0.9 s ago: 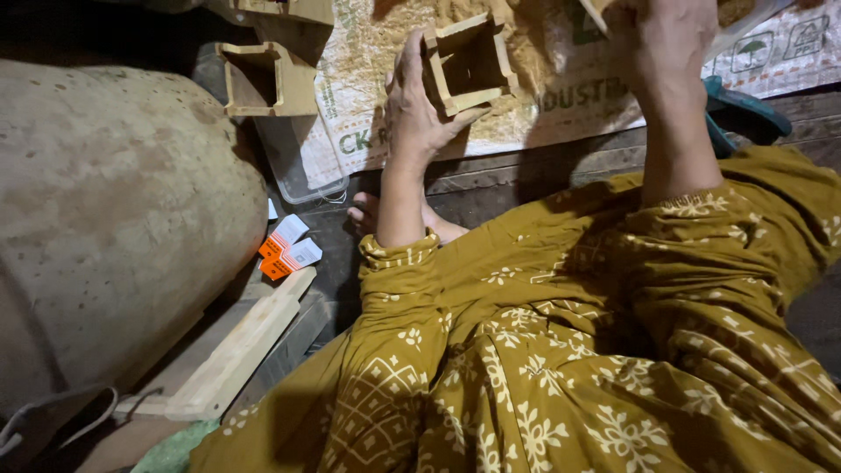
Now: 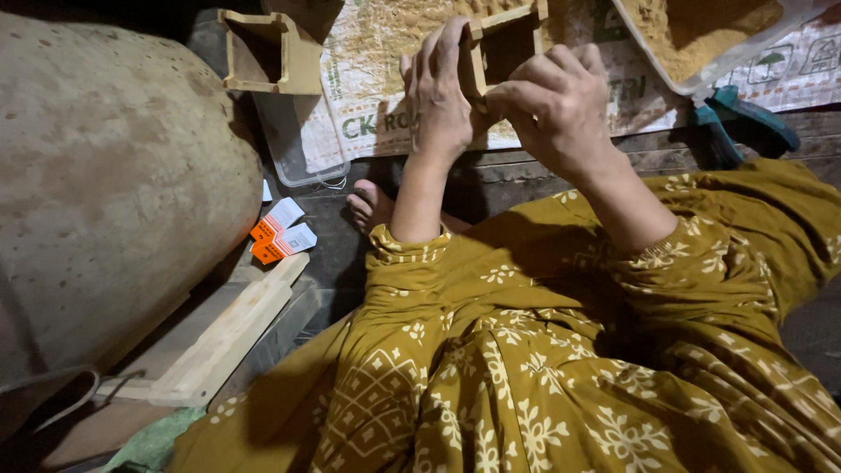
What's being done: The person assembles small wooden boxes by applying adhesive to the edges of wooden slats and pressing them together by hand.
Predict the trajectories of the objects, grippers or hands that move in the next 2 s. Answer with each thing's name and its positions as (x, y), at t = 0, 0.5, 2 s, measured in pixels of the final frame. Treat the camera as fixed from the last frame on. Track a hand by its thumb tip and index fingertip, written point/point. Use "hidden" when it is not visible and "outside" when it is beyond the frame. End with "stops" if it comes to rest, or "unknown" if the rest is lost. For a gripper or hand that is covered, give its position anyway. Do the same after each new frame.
small open wooden box: (506, 55) (503, 59) (483, 61)
left hand: (452, 87)/(462, 21) (511, 89)/(462, 24) (509, 99)/(439, 27)
right hand: (485, 89)/(491, 91) (506, 96)/(484, 89) outside

